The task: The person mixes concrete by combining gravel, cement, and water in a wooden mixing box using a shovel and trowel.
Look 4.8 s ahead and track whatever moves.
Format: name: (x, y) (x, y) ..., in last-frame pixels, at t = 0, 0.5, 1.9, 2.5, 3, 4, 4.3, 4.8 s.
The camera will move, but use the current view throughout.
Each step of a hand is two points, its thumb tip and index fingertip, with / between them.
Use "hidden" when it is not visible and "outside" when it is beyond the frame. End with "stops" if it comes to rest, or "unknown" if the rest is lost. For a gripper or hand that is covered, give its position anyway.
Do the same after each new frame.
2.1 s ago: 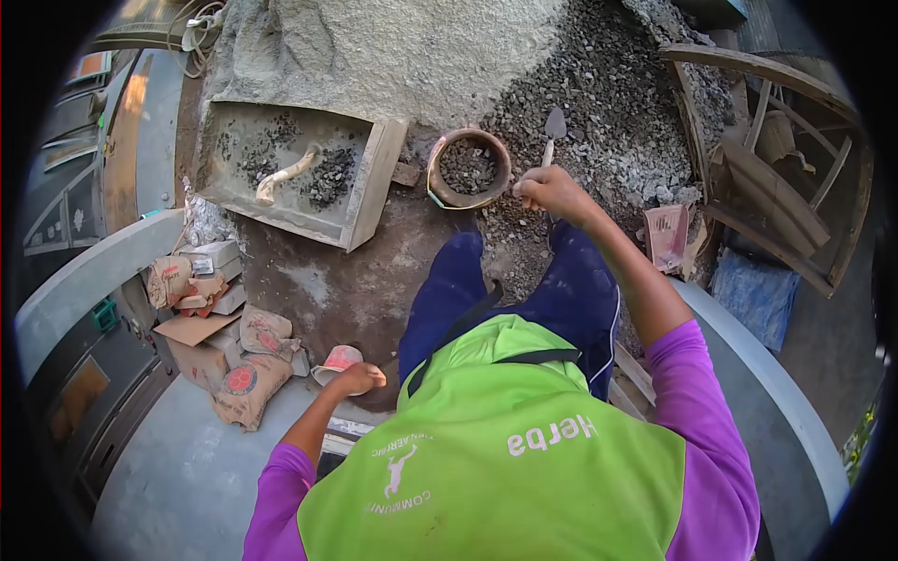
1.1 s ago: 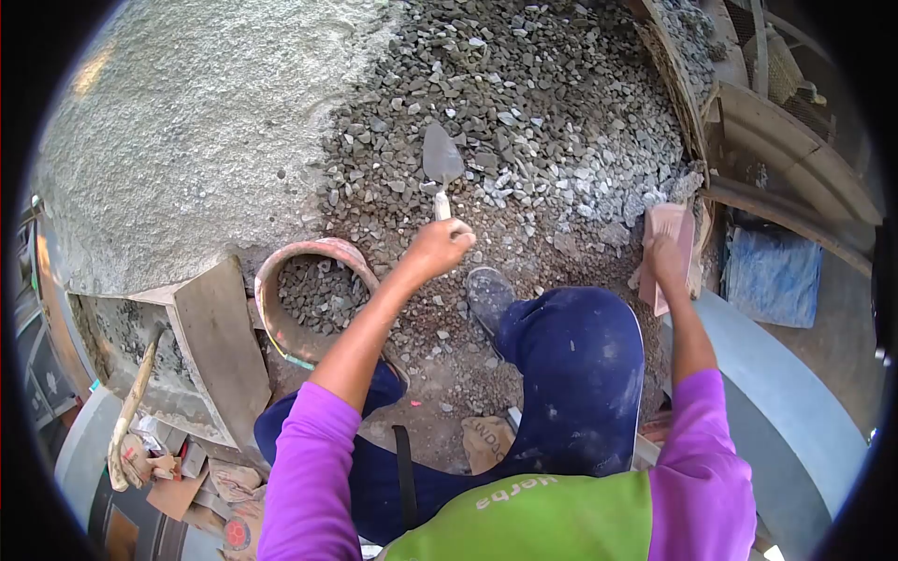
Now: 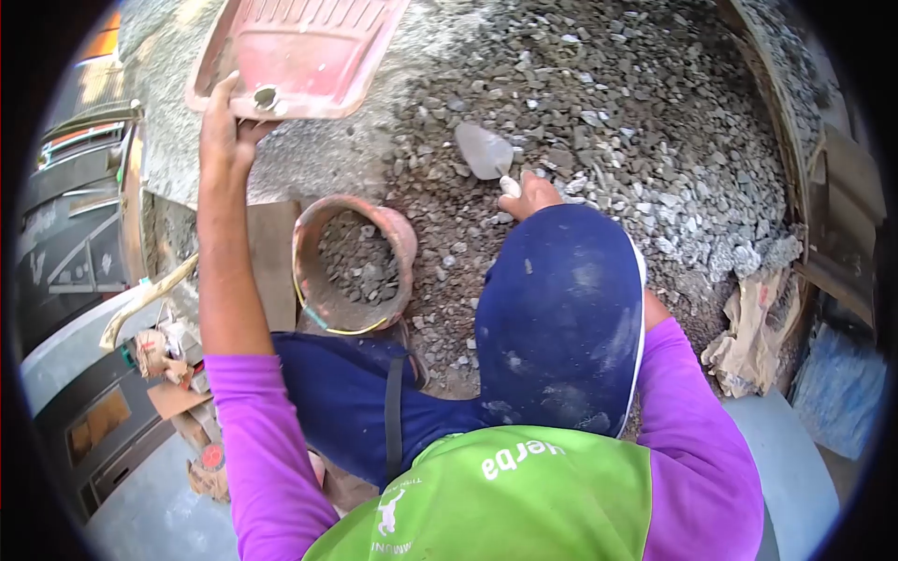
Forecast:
pink plastic dustpan: (299, 49) (444, 162) (531, 157) (466, 172) (467, 168) (470, 185) (466, 188) (459, 187)
wooden-handled trowel: (501, 171) (655, 109) (601, 102) (576, 19) (567, 89) (636, 161) (546, 179) (616, 91)
left hand: (238, 73)/(255, 77) (386, 118)/(391, 121) (469, 160)/(467, 157) (401, 146)/(412, 147) (410, 133)/(422, 136) (417, 154)/(420, 156) (414, 160)/(419, 163) (412, 159)/(416, 152)
right hand: (505, 198)/(523, 191) (653, 130)/(663, 126) (606, 126)/(613, 123) (578, 41)/(592, 36) (572, 116)/(576, 114) (622, 186)/(635, 199) (551, 207)/(563, 194) (608, 114)/(617, 117)

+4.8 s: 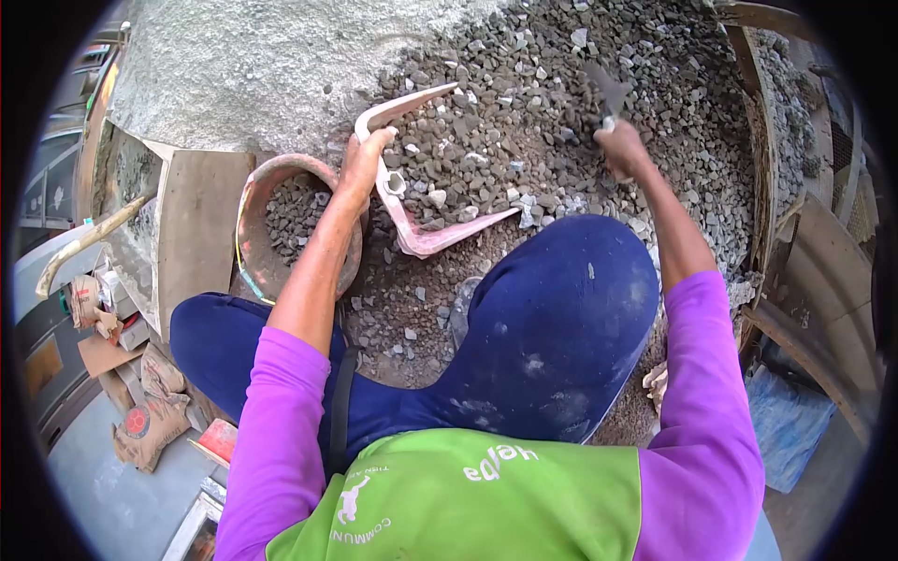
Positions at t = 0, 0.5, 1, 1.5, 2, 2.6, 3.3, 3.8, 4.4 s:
pink plastic dustpan: (436, 171) (437, 177) (434, 175) (437, 181) (429, 183) (440, 178) (384, 272) (277, 289) (394, 255)
wooden-handled trowel: (610, 112) (527, 181) (543, 71) (520, 176) (605, 179) (605, 179) (605, 179) (605, 179) hidden
left hand: (391, 132)/(396, 126) (389, 137)/(395, 133) (385, 142)/(386, 137) (384, 163)/(385, 161) (383, 169)/(343, 152) (394, 146)/(397, 142) (312, 307)/(314, 303) (266, 318)/(270, 319) (249, 288)/(243, 297)
right hand: (599, 132)/(605, 137) (530, 210)/(537, 196) (544, 97)/(547, 97) (525, 223)/(545, 214) (486, 225)/(480, 235) (492, 221)/(487, 230) (477, 284)/(484, 296) (277, 239)/(297, 247) (440, 138)/(461, 160)

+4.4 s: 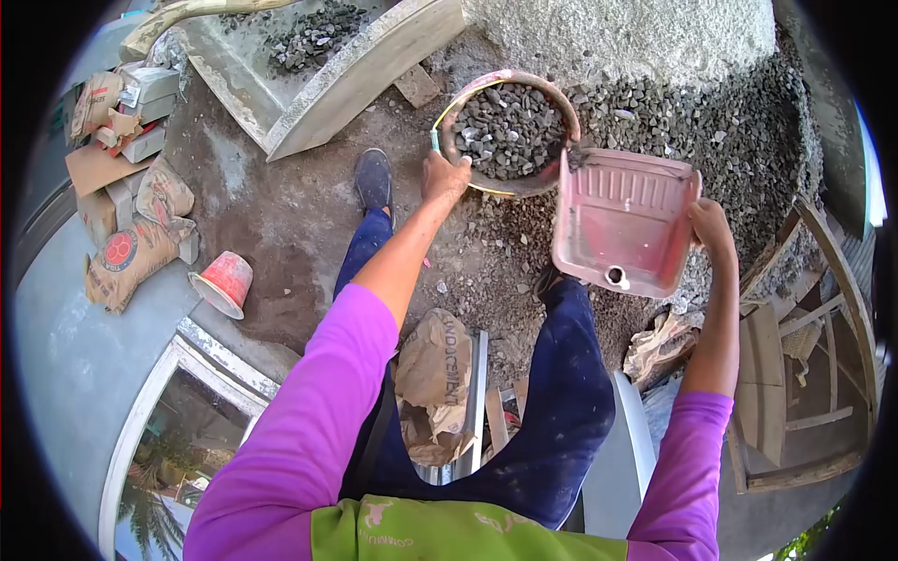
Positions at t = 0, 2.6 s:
pink plastic dustpan: (623, 222) (640, 177)

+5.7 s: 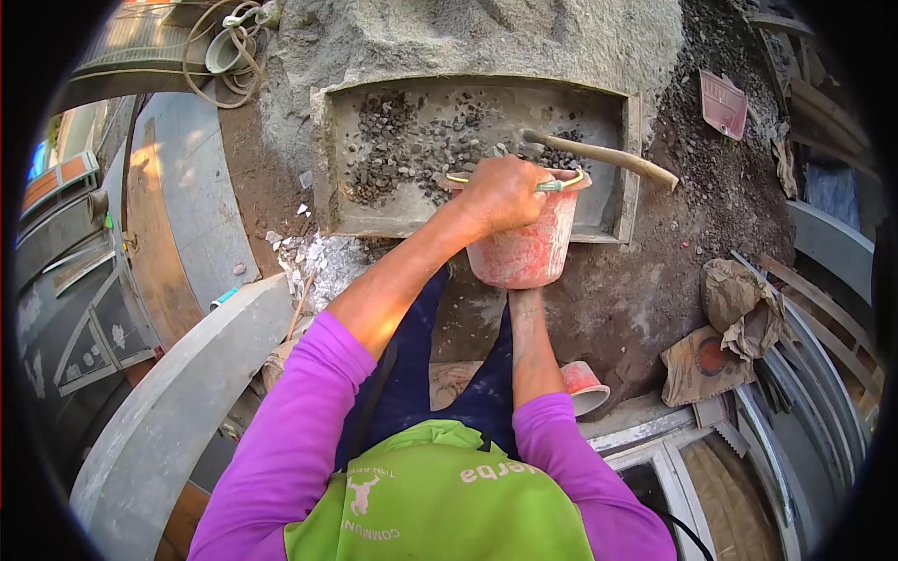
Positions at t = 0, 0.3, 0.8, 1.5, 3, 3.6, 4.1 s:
red bucket with yellow handle: (521, 231) (535, 204) (508, 190) (493, 248) (554, 230) (558, 237) (695, 309)
left hand: (541, 198)/(549, 190) (560, 174)/(567, 163) (513, 138)/(517, 129) (491, 209)/(493, 200) (569, 180)/(564, 172) (526, 202)/(512, 201) (685, 360)/(693, 359)
right hand: (550, 236)/(537, 214) (565, 223)/(546, 200) (553, 206)/(536, 183) (531, 249)/(517, 233) (588, 261)/(571, 245) (615, 277)/(593, 271) (708, 338)/(681, 334)

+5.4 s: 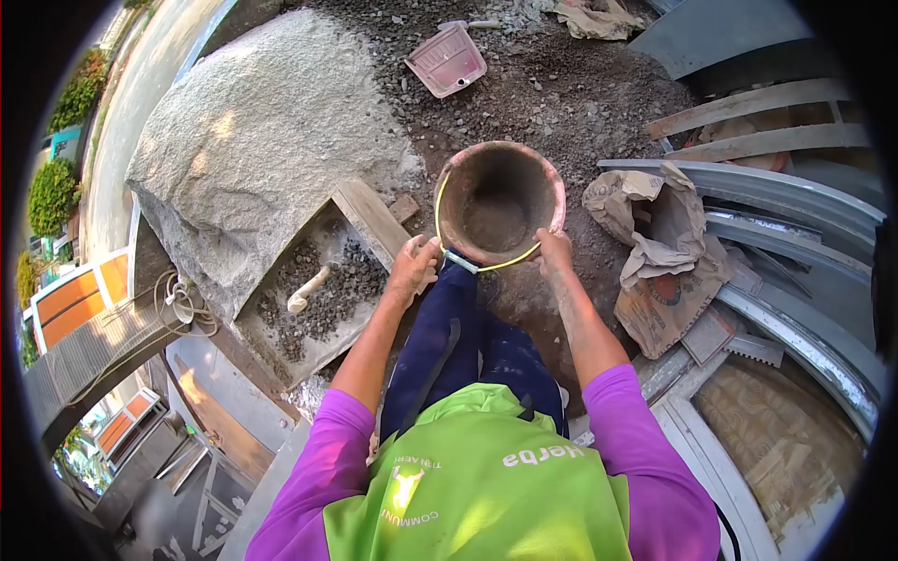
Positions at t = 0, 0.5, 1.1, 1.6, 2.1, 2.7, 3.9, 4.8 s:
pink plastic dustpan: (448, 60) (448, 60) (448, 60) (448, 60) (413, 22) (404, 26) stops
red bucket with yellow handle: (500, 205) (426, 140) (381, 120) (379, 88) (389, 75) (422, 74) (394, 104) (394, 104)
long wooden-handled hoe: (310, 288) (310, 288) (310, 288) (310, 288) (310, 288) hidden (304, 277) (353, 268)
left hand: (437, 241)/(427, 240) (388, 185)/(384, 183) (358, 157)/(350, 159) (353, 108)/(347, 112) (364, 91)/(361, 94) (402, 92)/(395, 105) (280, 289)/(296, 297) (326, 296)/(336, 297)
right hand: (537, 232)/(540, 232) (477, 155)/(477, 164) (510, 83)/(510, 95) (471, 74)/(475, 87) (431, 32)/(430, 41) (488, 32)/(492, 25) (359, 251)/(364, 248) (331, 284)/(337, 282)

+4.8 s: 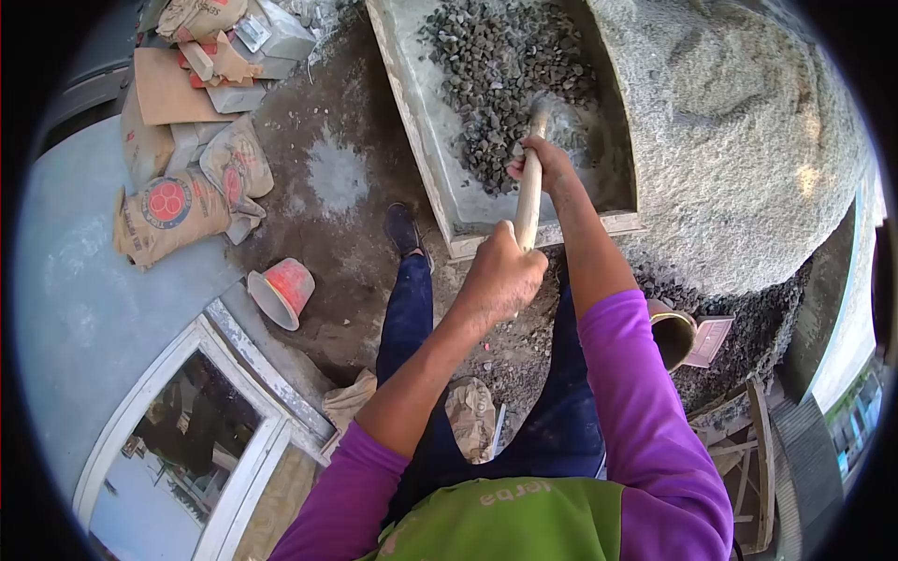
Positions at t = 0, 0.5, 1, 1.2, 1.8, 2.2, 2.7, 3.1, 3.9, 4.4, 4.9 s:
long wooden-handled hoe: (530, 194) (524, 225) (528, 259) (553, 261) (564, 250) (521, 206) (547, 162) (545, 241) (570, 222) (502, 175) (564, 149)
left hand: (533, 259)/(516, 244) (477, 347)/(472, 340) (527, 364)/(521, 362) (542, 395)/(533, 388) (566, 384)/(557, 380) (530, 321)/(520, 322) (537, 297)/(527, 292) (552, 358)/(541, 354) (560, 349)/(550, 344) (501, 276)/(495, 280) (532, 278)/(524, 270)
right hand: (523, 138)/(521, 147) (495, 161)/(500, 170) (496, 190)/(505, 203) (521, 194)/(528, 211) (533, 184)/(541, 197) (473, 139)/(481, 158) (478, 80)/(488, 97) (511, 182)/(517, 200) (543, 163)/(550, 182) (451, 110)/(462, 123) (499, 64)/(509, 79)

